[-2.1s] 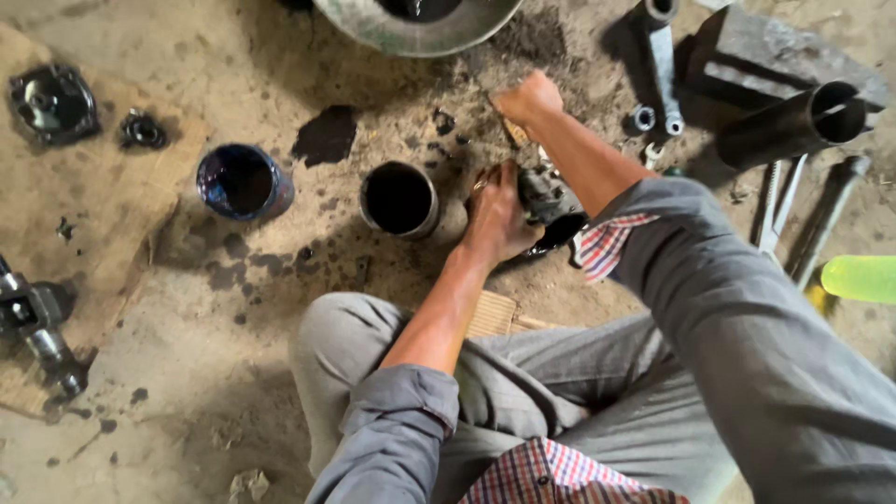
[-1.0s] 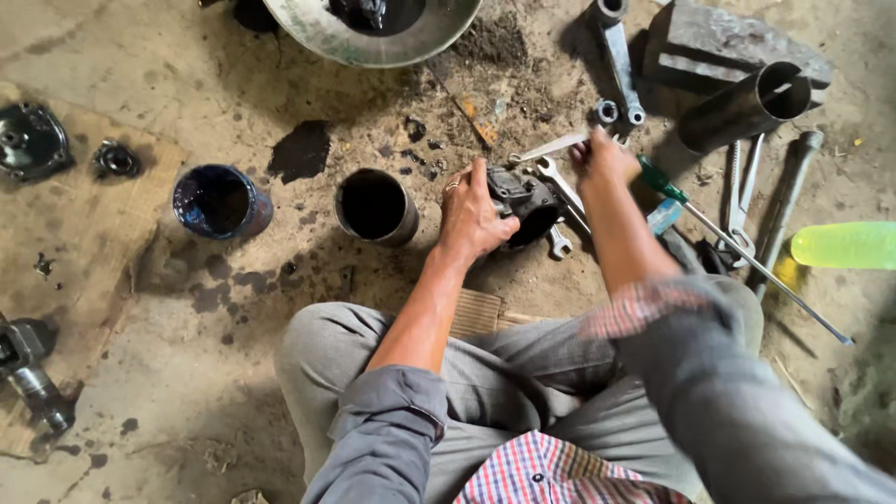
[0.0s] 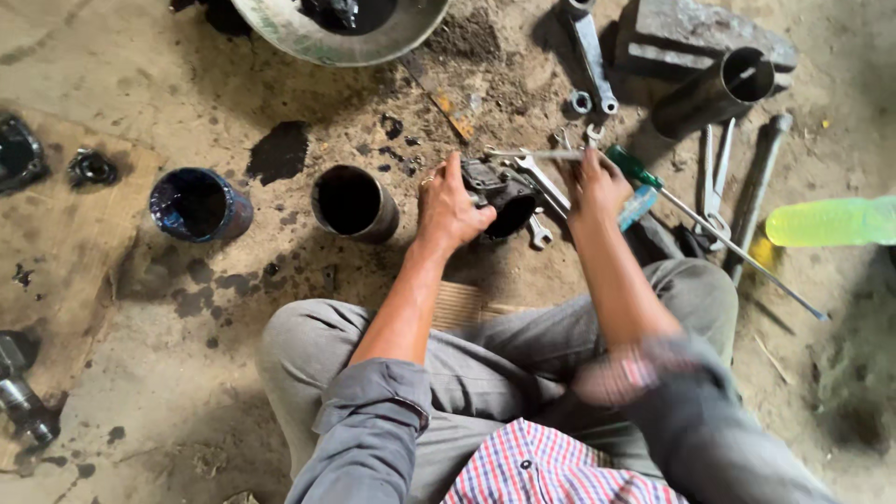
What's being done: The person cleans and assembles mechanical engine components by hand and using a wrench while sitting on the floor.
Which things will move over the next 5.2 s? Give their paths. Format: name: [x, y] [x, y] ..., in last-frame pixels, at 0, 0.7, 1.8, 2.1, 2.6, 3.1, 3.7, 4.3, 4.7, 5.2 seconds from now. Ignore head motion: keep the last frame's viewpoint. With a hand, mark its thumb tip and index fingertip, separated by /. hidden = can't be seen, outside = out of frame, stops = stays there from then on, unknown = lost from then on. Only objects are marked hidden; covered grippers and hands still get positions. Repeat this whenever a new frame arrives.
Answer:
small silver open-ended wrench: [543, 154] [479, 192] [528, 154] [456, 114] [528, 156] [469, 105] [491, 132] [473, 125] [470, 128] [491, 117]
black greasy metal gearbox housing: [498, 199] [471, 205] [503, 195] [496, 193] [506, 196] [499, 202] [498, 201] [503, 193] [502, 204] [502, 204]
left hand: [491, 207]/[455, 149] [481, 200]/[456, 161] [489, 202]/[453, 147] [486, 209]/[449, 151] [491, 198]/[455, 142] [491, 207]/[452, 148] [480, 200]/[447, 141] [476, 202]/[442, 141] [461, 141]/[387, 80] outside
right hand: [592, 148]/[589, 151] [476, 196]/[473, 182] [569, 157]/[561, 156] [446, 106]/[451, 107] [570, 163]/[564, 160] [452, 98]/[457, 111] [477, 144]/[499, 139] [483, 142]/[483, 141] [481, 146]/[489, 146] [475, 136]/[495, 137]

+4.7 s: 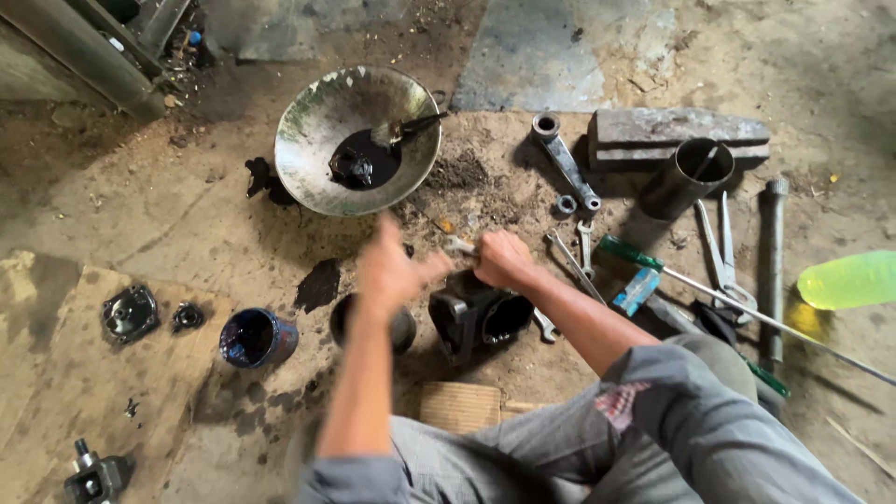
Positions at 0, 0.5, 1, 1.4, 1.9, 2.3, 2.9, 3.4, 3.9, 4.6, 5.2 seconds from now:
small silver open-ended wrench: [469, 249] [487, 237] [473, 245] [466, 238] [482, 235] [486, 231] [483, 228] [450, 166] [536, 243] [511, 303] [513, 307]
left hand: [442, 266]/[385, 228] [308, 92]/[226, 11] [840, 257]/outside [449, 280]/[442, 248] [445, 280]/[439, 260] [449, 281]/[442, 258] [457, 281]/[450, 262] [464, 287]/[458, 268] [481, 296]/[448, 249] [488, 303]/[449, 248] [488, 313]/[500, 263]
right hand: [480, 263]/[488, 262] [474, 255]/[495, 252] [470, 254]/[481, 249] [475, 255]/[480, 250] [481, 250]/[497, 246] [481, 256]/[495, 248] [477, 249]/[490, 239] [445, 189]/[459, 184] [527, 247]/[528, 243] [511, 318]/[510, 318] [517, 343]/[510, 329]

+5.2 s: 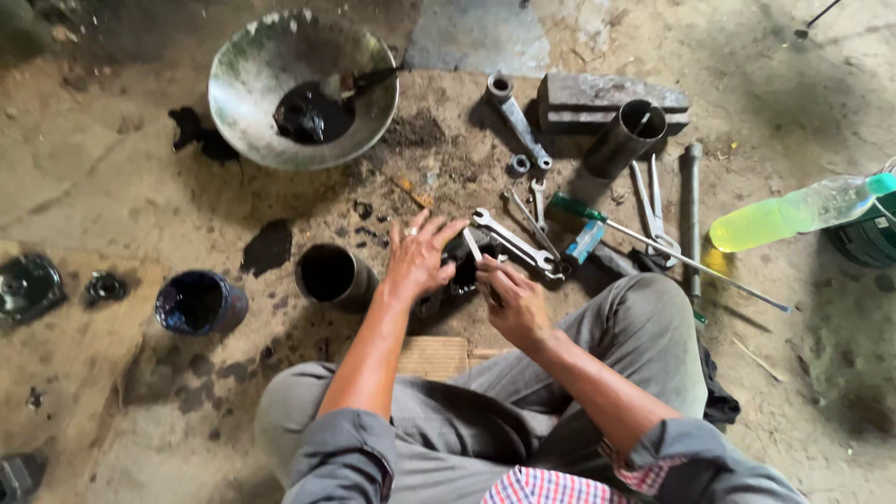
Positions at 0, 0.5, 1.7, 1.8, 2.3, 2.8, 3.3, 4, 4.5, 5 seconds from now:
small silver open-ended wrench: [480, 258] [476, 256] [489, 244] [474, 232] [452, 217] [448, 221] hidden hidden [464, 169] [474, 263]
black greasy metal gearbox housing: [454, 269] [455, 277] [450, 245] [451, 246] [444, 251] [442, 257] [442, 259] [442, 254] [439, 256] [443, 263]
left hand: [452, 270]/[462, 220] [448, 263]/[459, 219] [444, 255]/[443, 218] [450, 252]/[447, 216] [451, 259]/[447, 220] [452, 263]/[448, 225] [454, 256]/[451, 222] [450, 253]/[445, 222] [441, 241]/[440, 213] [439, 242]/[447, 222]
right hand: [484, 292]/[478, 278] [477, 296]/[484, 255] [486, 237]/[502, 238] [483, 228]/[492, 222] [446, 217]/[459, 216] [452, 219]/[450, 215] [459, 224]/[459, 220] [446, 218]/[452, 215] [457, 175]/[460, 176] [460, 269]/[463, 253]

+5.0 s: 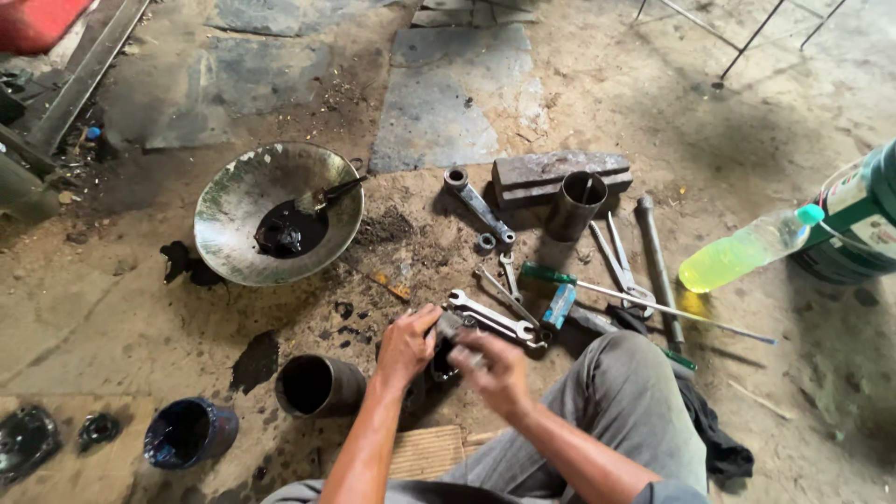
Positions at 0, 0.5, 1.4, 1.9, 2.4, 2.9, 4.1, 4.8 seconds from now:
small silver open-ended wrench: [469, 350] [472, 330] [481, 313] [415, 309] [368, 329] [459, 297] [451, 295] [454, 302]
black greasy metal gearbox housing: [440, 353] [440, 354] [444, 357] [439, 355] [423, 362] [437, 343] [443, 352] [434, 368]
left hand: [433, 330]/[438, 309] [437, 325]/[436, 312] [445, 330]/[439, 321] [426, 334]/[413, 316] [418, 358]/[364, 331] [428, 341]/[383, 314] [457, 364]/[446, 324] [375, 325]/[364, 311]
right hand: [456, 359]/[457, 341] [506, 351]/[489, 334] [518, 303]/[510, 316] [373, 296]/[403, 295] [391, 333]/[388, 324] [463, 260]/[467, 276] [437, 286]/[457, 280] [477, 287]/[478, 290]

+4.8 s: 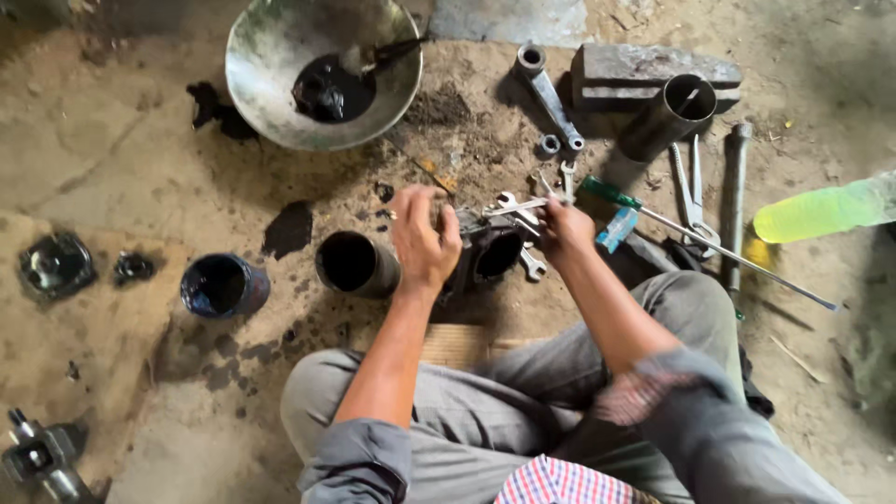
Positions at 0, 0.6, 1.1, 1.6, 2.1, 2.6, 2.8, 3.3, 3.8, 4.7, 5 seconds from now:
small silver open-ended wrench: [518, 207] [562, 180] [608, 152] [640, 134] [647, 157] [622, 160] [622, 156] [613, 160] [610, 160] [609, 165] [596, 167]
left hand: [446, 212]/[438, 195] [466, 209]/[453, 193] [480, 237]/[488, 220] [475, 239]/[473, 236] [471, 242]/[465, 238] [471, 243]/[467, 243] [478, 244]/[480, 228] [481, 235]/[487, 231] [486, 236]/[489, 228] [486, 196]/[496, 182] [384, 187]/[379, 180]
right hand: [547, 196]/[547, 200] [509, 168]/[504, 166] [606, 185]/[595, 187] [632, 171]/[622, 180] [636, 174]/[625, 178] [606, 180]/[599, 195] [605, 181]/[599, 195] [598, 181]/[594, 195] [596, 183]/[588, 193] [594, 188]/[588, 201] [588, 192]/[585, 205]

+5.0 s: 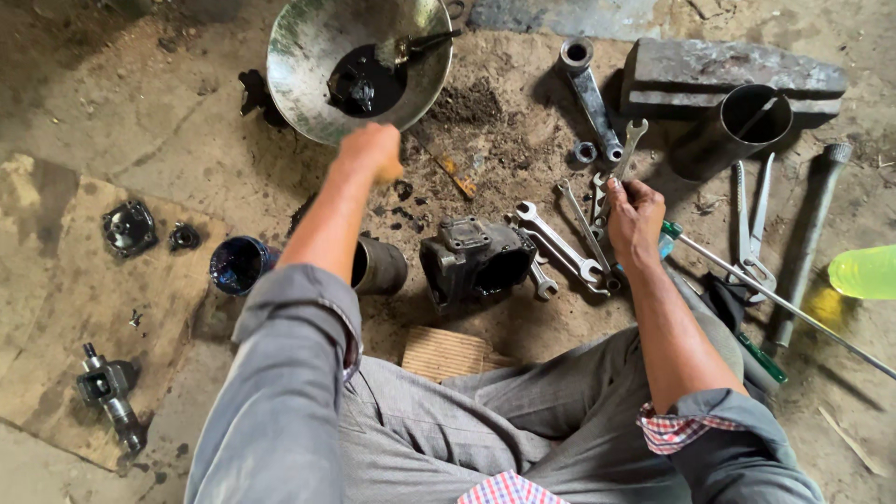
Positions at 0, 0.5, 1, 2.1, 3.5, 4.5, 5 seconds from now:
small silver open-ended wrench: [626, 154] [621, 172] [515, 239] [474, 239] [509, 227] [492, 232] [491, 226]
black greasy metal gearbox housing: [476, 263] [476, 263] [485, 260] [493, 267] [507, 262] [501, 256] [503, 276]
left hand: [389, 172]/[386, 164] [391, 168]/[387, 156] [483, 272]/[443, 194] [492, 278]/[457, 207] [489, 286]/[450, 220] [494, 266]/[445, 192] [504, 257]/[475, 203]
right hand: [612, 183]/[609, 197] [620, 187]/[611, 168] [537, 252]/[518, 224] [490, 251]/[496, 247] [522, 225]/[535, 218] [501, 244]/[511, 243] [491, 254]/[498, 252]

